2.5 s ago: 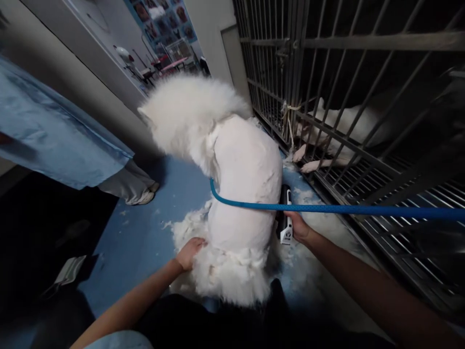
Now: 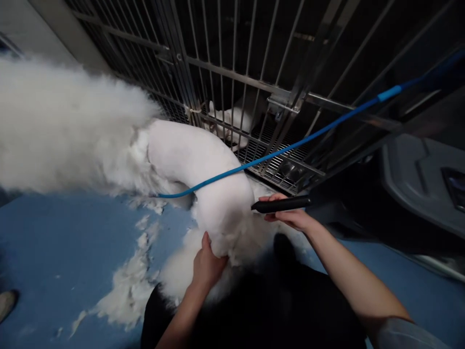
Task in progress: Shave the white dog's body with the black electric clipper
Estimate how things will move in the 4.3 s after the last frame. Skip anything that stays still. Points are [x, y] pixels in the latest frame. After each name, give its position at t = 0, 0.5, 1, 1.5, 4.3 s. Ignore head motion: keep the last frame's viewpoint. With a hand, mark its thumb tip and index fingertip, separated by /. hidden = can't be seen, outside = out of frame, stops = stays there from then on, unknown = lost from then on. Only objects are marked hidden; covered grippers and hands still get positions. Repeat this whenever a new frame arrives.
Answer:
black and white electric clipper: [281, 205] [286, 199] [287, 180] [286, 187] outside
left hand: [223, 253]/[206, 232] [224, 259]/[208, 234] [230, 260]/[211, 239] unknown
right hand: [277, 215]/[272, 202] [278, 209]/[274, 195] [276, 197]/[272, 184] [279, 199]/[270, 187] outside

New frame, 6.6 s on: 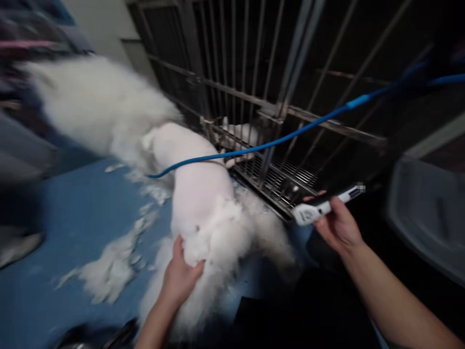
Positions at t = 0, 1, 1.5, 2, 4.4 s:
black and white electric clipper: [328, 204] [256, 181] [243, 186] [241, 178] [253, 187]
right hand: [306, 188]/[297, 193] [238, 189]/[237, 186] [227, 195]/[227, 189] [220, 196]/[220, 186] [237, 201]/[238, 193]

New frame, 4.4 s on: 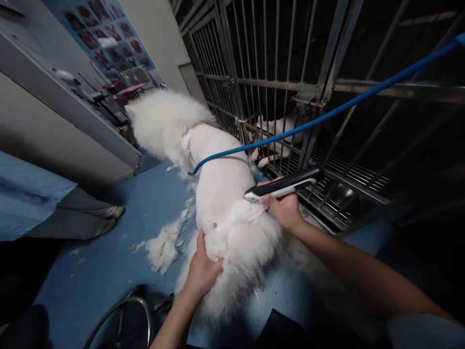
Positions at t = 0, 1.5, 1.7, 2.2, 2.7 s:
black and white electric clipper: [284, 185] [287, 190] [274, 210] [277, 221] [287, 207]
right hand: [263, 199]/[266, 191] [267, 204]/[264, 193] [261, 225]/[254, 209] [257, 234]/[252, 216] [265, 218]/[269, 203]

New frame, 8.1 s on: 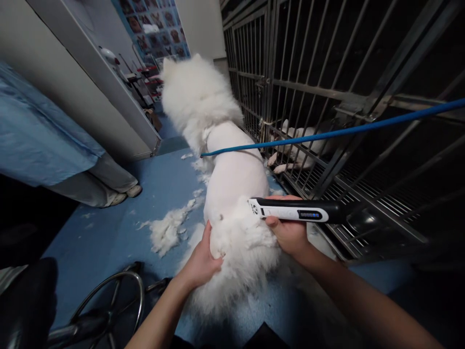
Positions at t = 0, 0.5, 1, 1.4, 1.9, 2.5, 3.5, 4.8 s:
black and white electric clipper: [296, 210] [301, 194] [290, 173] [301, 163] [295, 165] [304, 163] [298, 163] [299, 158]
left hand: [225, 256]/[209, 219] [223, 258]/[210, 220] [220, 259]/[212, 220] [270, 167]/[269, 162] [265, 168]/[261, 165] [264, 167]/[259, 165] [265, 163]/[258, 165] [261, 169]/[261, 162]
right hand: [266, 219]/[276, 200] [282, 200]/[283, 186] [278, 185]/[278, 170] [285, 176]/[284, 161] [284, 176]/[280, 165] [286, 171]/[287, 164] [281, 173]/[281, 165] [289, 170]/[284, 159]

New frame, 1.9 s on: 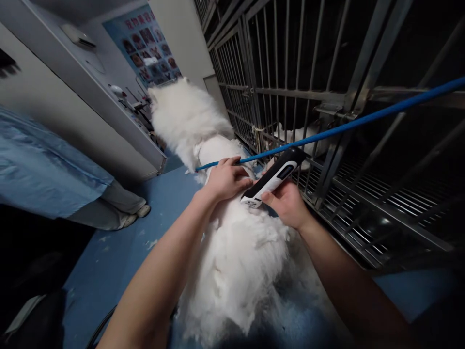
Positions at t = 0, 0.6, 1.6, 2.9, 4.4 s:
black and white electric clipper: [274, 177] [280, 176] [272, 176] [272, 171] [253, 195]
right hand: [260, 192]/[262, 177] [259, 187]/[266, 177] [253, 191]/[259, 179] [259, 187]/[260, 172] [241, 217]/[243, 197]

